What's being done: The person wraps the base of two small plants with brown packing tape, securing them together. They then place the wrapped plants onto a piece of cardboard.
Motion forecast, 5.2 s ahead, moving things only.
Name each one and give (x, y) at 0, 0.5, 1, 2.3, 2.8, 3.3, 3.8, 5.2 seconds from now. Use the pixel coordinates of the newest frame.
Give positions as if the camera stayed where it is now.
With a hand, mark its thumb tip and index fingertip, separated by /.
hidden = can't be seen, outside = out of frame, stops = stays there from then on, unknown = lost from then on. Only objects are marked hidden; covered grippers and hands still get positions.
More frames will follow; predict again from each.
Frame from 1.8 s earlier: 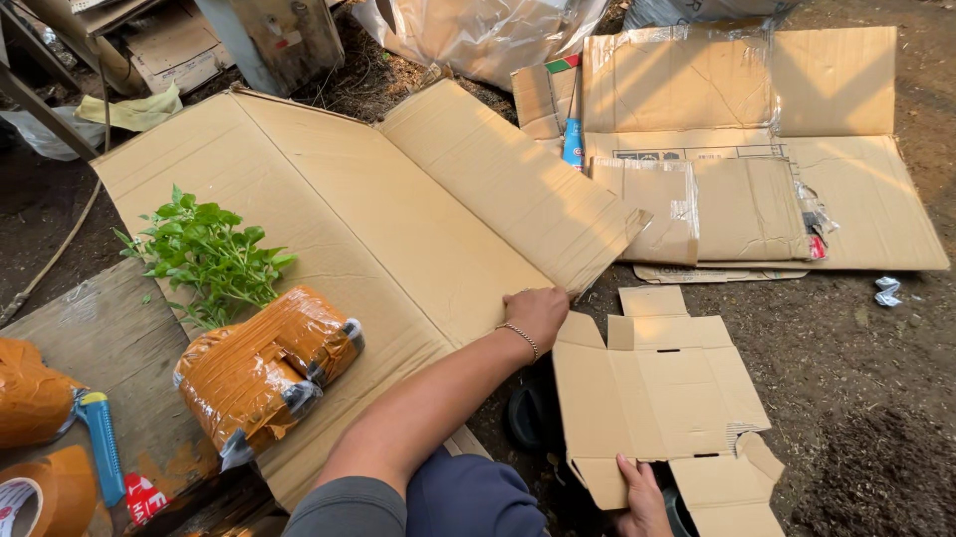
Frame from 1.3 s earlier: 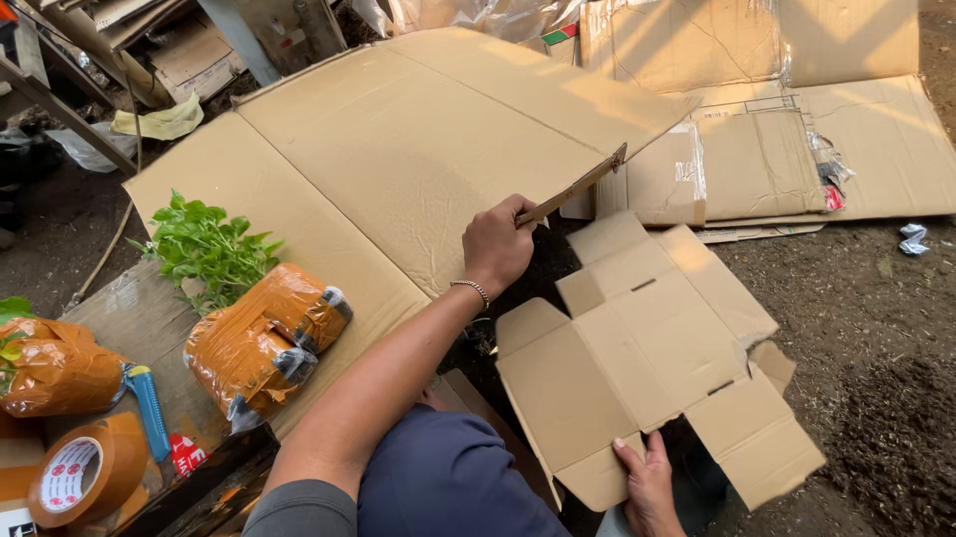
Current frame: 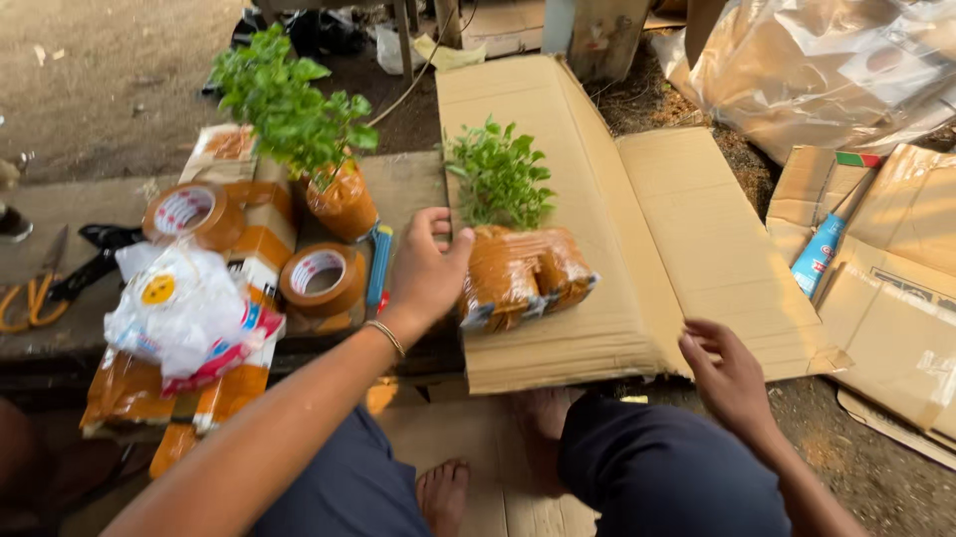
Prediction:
large flattened cardboard sheet: (605, 239) (605, 239) (605, 239) (602, 242) (592, 226) (598, 220) (601, 224) (588, 205)
pair of small plants taped together: (517, 243) (515, 242) (522, 241) (504, 263) (501, 239) (509, 232) (506, 240) (502, 227)
left hand: (477, 238)/(457, 222) (495, 257)/(492, 262) (484, 262)/(463, 243) (474, 356)/(472, 364) (465, 339)/(466, 354) (472, 346)/(465, 371) (472, 362)/(463, 389) (480, 324)/(482, 352)
right hand: (689, 342)/(693, 326) (565, 242)/(593, 230) (566, 275)/(571, 247) (691, 335)/(688, 342) (679, 321)/(675, 330) (668, 314)/(669, 341) (672, 324)/(672, 344) (550, 311)/(556, 239)

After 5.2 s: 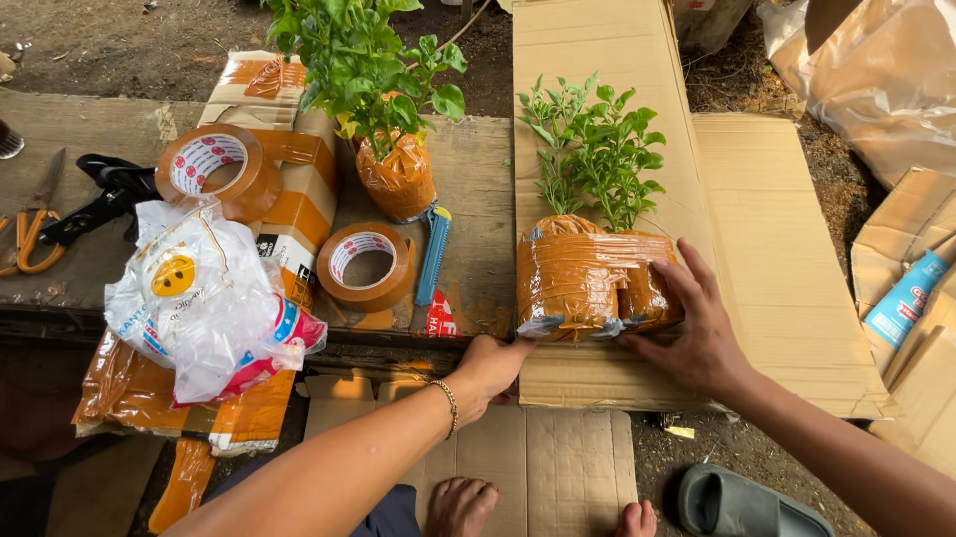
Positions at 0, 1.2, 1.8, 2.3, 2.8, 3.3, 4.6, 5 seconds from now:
large flattened cardboard sheet: (680, 209) (680, 209) (680, 211) (680, 209) (680, 210) (682, 210) (671, 245) (651, 238)
pair of small plants taped together: (595, 236) (594, 236) (594, 237) (594, 236) (594, 236) (594, 238) (579, 263) (534, 267)
left hand: (536, 336)/(532, 367) (533, 335)/(530, 368) (533, 334)/(528, 376) (533, 333)/(528, 376) (533, 332)/(525, 373) (532, 333)/(526, 372) (526, 360)/(539, 382) (490, 369)/(497, 372)
right hand: (627, 340)/(659, 261) (624, 339)/(656, 261) (623, 340)/(656, 262) (623, 339)/(656, 262) (624, 341)/(656, 261) (624, 341)/(656, 263) (758, 299)/(749, 253) (820, 433)/(812, 437)

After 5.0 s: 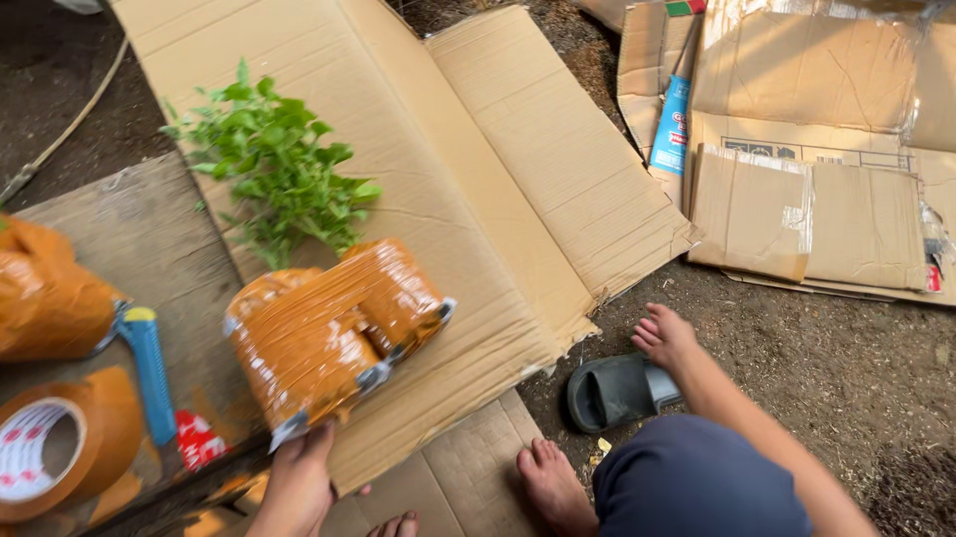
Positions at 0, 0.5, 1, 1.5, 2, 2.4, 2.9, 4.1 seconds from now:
large flattened cardboard sheet: (418, 194) (427, 202) (426, 198) (449, 202) (475, 227) (497, 239) (468, 251) (475, 239)
pair of small plants taped together: (317, 286) (312, 305) (318, 296) (329, 285) (362, 311) (392, 331) (392, 319) (413, 322)
left hand: (324, 421)/(341, 413) (319, 442)/(331, 434) (325, 433)/(336, 424) (325, 423)/(342, 429) (359, 448)/(384, 455) (382, 464)/(409, 469) (379, 465)/(412, 473) (403, 452)/(427, 454)
right hand: (643, 287)/(642, 292) (605, 262)/(617, 285) (587, 266)/(586, 283) (638, 251)/(626, 259) (650, 265)/(638, 275) (677, 273)/(655, 295) (652, 278)/(657, 282) (468, 244)/(494, 193)

